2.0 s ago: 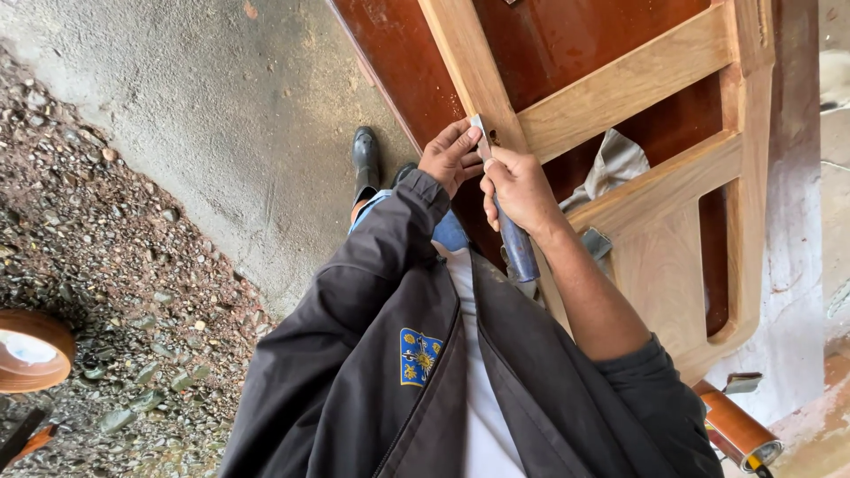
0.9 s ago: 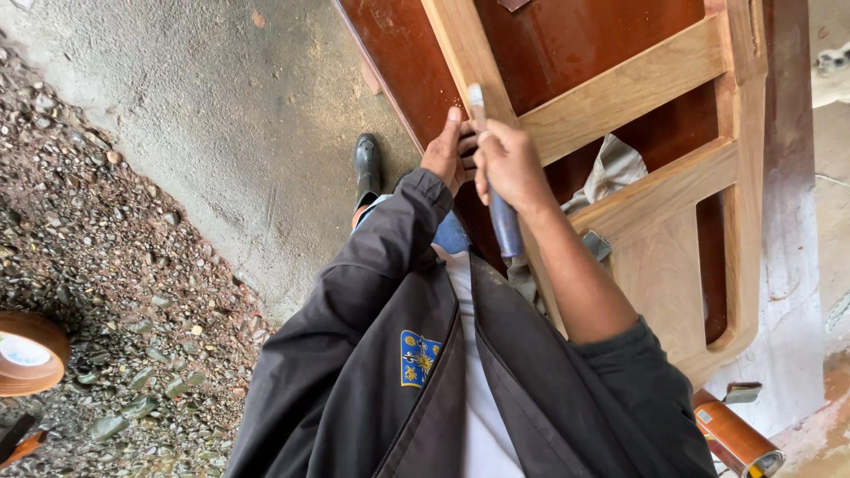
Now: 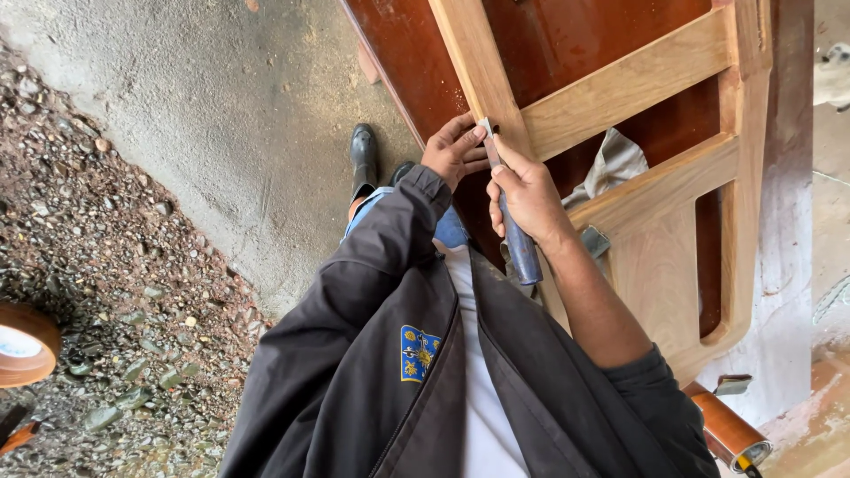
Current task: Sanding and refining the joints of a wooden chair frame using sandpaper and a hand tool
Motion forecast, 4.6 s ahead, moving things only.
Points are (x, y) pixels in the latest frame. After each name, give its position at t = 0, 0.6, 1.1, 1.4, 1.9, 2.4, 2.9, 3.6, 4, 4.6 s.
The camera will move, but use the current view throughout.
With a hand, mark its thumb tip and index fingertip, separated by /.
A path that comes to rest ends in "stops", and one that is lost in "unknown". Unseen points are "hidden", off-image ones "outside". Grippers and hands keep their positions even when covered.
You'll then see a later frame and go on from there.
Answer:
blue-handled chisel: (506, 202) (502, 189) (507, 198) (506, 192) (534, 198) (512, 208) (512, 204) (541, 182) (506, 204) (497, 179)
left hand: (486, 131)/(482, 117) (477, 120)/(479, 116) (481, 123)/(482, 118) (477, 118)/(481, 118) (485, 117)/(483, 118) (489, 136)/(481, 118) (489, 134)/(482, 119) (488, 121)/(483, 111) (483, 130)/(479, 113) (471, 113)/(476, 112)
right hand: (494, 170)/(488, 134) (490, 156)/(482, 121) (494, 164)/(488, 128) (495, 159)/(486, 124) (524, 164)/(517, 124) (496, 171)/(491, 135) (499, 167)/(493, 132) (528, 148)/(522, 105) (495, 174)/(486, 137) (488, 145)/(482, 109)

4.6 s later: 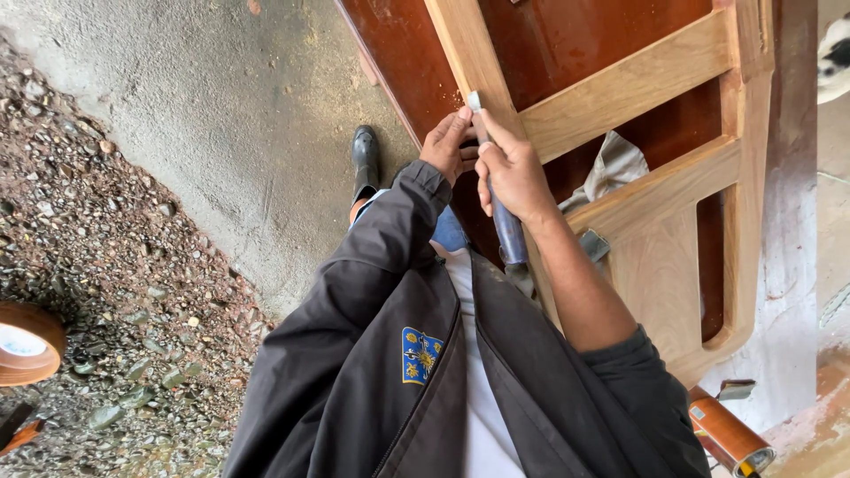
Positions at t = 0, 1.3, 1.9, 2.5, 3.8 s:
blue-handled chisel: (494, 182) (512, 153) (510, 149) (508, 133) (492, 131)
left hand: (470, 114)/(475, 113) (457, 92)/(461, 74) (476, 100)/(462, 76) (470, 83)/(465, 77) (466, 69)/(466, 78)
right hand: (485, 148)/(479, 111) (506, 149)/(492, 119) (505, 145)/(490, 113) (500, 132)/(487, 96) (488, 126)/(479, 91)

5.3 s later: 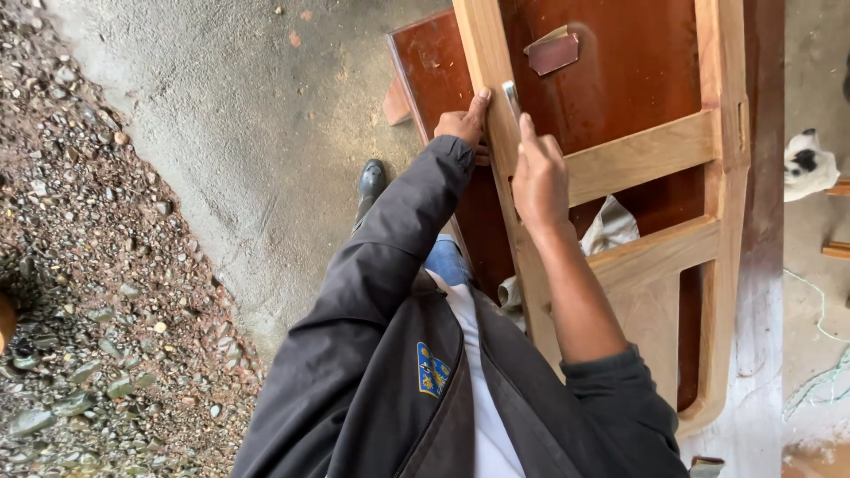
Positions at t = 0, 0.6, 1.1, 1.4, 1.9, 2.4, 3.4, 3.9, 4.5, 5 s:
blue-handled chisel: (530, 153) (519, 190) (510, 171) (509, 176) (506, 167) (539, 163) (524, 195) (522, 190) (520, 179) (543, 171)
left hand: (497, 91)/(492, 125) (496, 142)/(488, 132) (492, 116)/(487, 133) (493, 120)/(488, 131) (498, 110)/(491, 132) (502, 146)/(490, 146) (498, 145)/(489, 140) (497, 139)/(488, 139) (496, 126)/(491, 140) (497, 91)/(480, 104)
right hand: (526, 149)/(525, 118) (513, 187)/(508, 157) (507, 164)/(503, 132) (508, 172)/(505, 141) (502, 163)/(502, 129) (534, 160)/(535, 130) (516, 190)/(512, 160) (515, 188)/(510, 156) (513, 176)/(509, 145) (541, 167)/(546, 131)

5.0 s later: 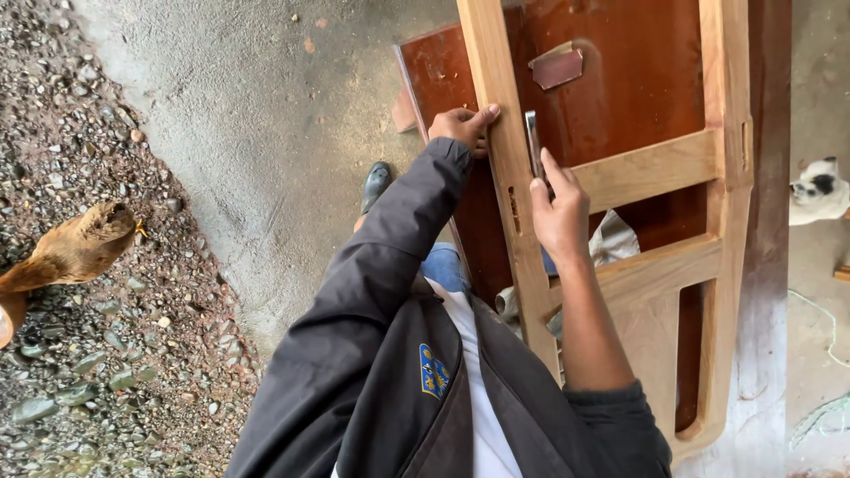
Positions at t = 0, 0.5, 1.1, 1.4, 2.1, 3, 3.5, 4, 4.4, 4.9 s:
blue-handled chisel: (541, 186) (522, 140) (491, 71) (499, 62) (452, 86) (484, 231) (479, 228) stops
folded maroon sandpaper: (556, 66) (556, 66) (556, 66) (556, 66) (556, 66) (516, 176) (504, 157) (511, 172) (507, 145) (509, 121)
left hand: (498, 106)/(481, 118) outside/(456, 9) outside outside (475, 61)/(477, 75) (519, 218)/(495, 223) (513, 214)/(490, 230) (511, 215)/(484, 230) (514, 215)/(494, 232) (511, 215)/(492, 231)
right hand: (538, 181)/(544, 147) (514, 127)/(518, 103) (486, 69)/(485, 36) (499, 52)/(506, 25) (529, 28)/outside (498, 176)/(517, 168) (484, 159)/(505, 157) (489, 165)/(507, 167) (484, 142)/(503, 144) (486, 118)/(499, 117)

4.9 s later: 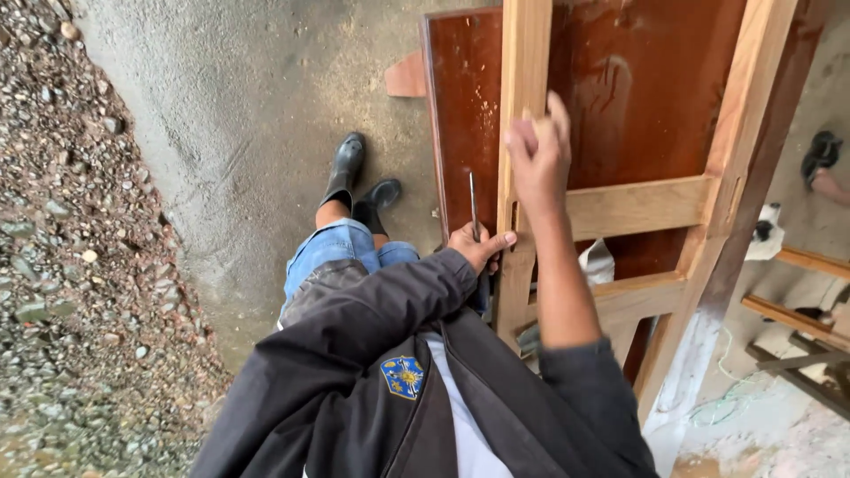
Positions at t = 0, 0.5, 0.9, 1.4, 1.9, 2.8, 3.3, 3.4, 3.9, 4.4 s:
blue-handled chisel: (477, 239) (475, 234) (473, 232) (473, 221) stops
folded maroon sandpaper: (526, 133) (522, 131) outside outside outside outside outside outside outside outside
left hand: (514, 236)/(489, 248) (514, 230)/(489, 243) (508, 233)/(478, 244) (508, 230)/(476, 238) stops
right hand: (513, 134)/(527, 136) (507, 118)/(519, 118) outside outside outside outside outside outside outside outside

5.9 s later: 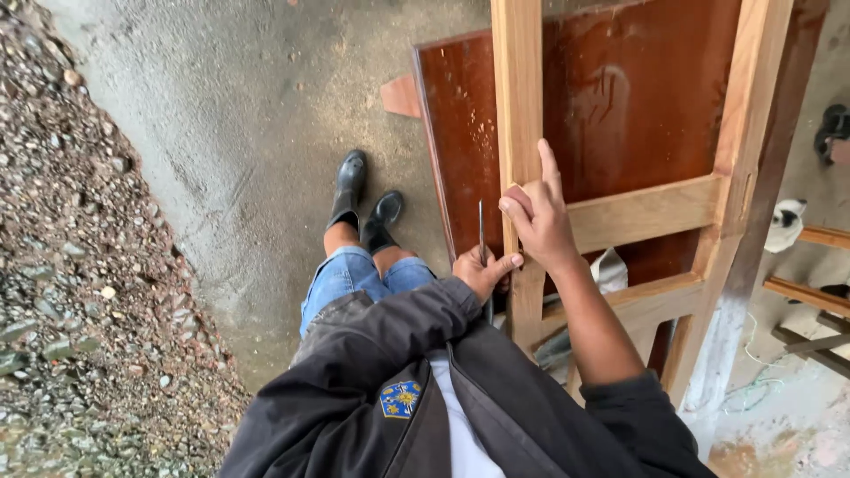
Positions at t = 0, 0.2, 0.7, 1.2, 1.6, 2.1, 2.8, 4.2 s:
blue-handled chisel: (483, 263) (482, 261) (481, 258) (481, 258) (480, 253) (449, 238) (432, 251) (315, 179)
folded maroon sandpaper: (518, 199) (513, 102) outside (514, 74) outside (517, 15) (555, 189) (540, 18)
left hand: (520, 258)/(490, 271) (520, 255)/(488, 269) (519, 257)/(486, 269) (520, 255)/(493, 268) (521, 253)/(486, 265) (483, 234)/(453, 253) (450, 226)/(446, 253) (329, 150)/(339, 193)
right hand: (507, 194)/(523, 202) (501, 95)/(517, 104) outside (499, 57)/(514, 61) outside (508, 9)/outside (530, 191)/(579, 155) (522, 20)/outside

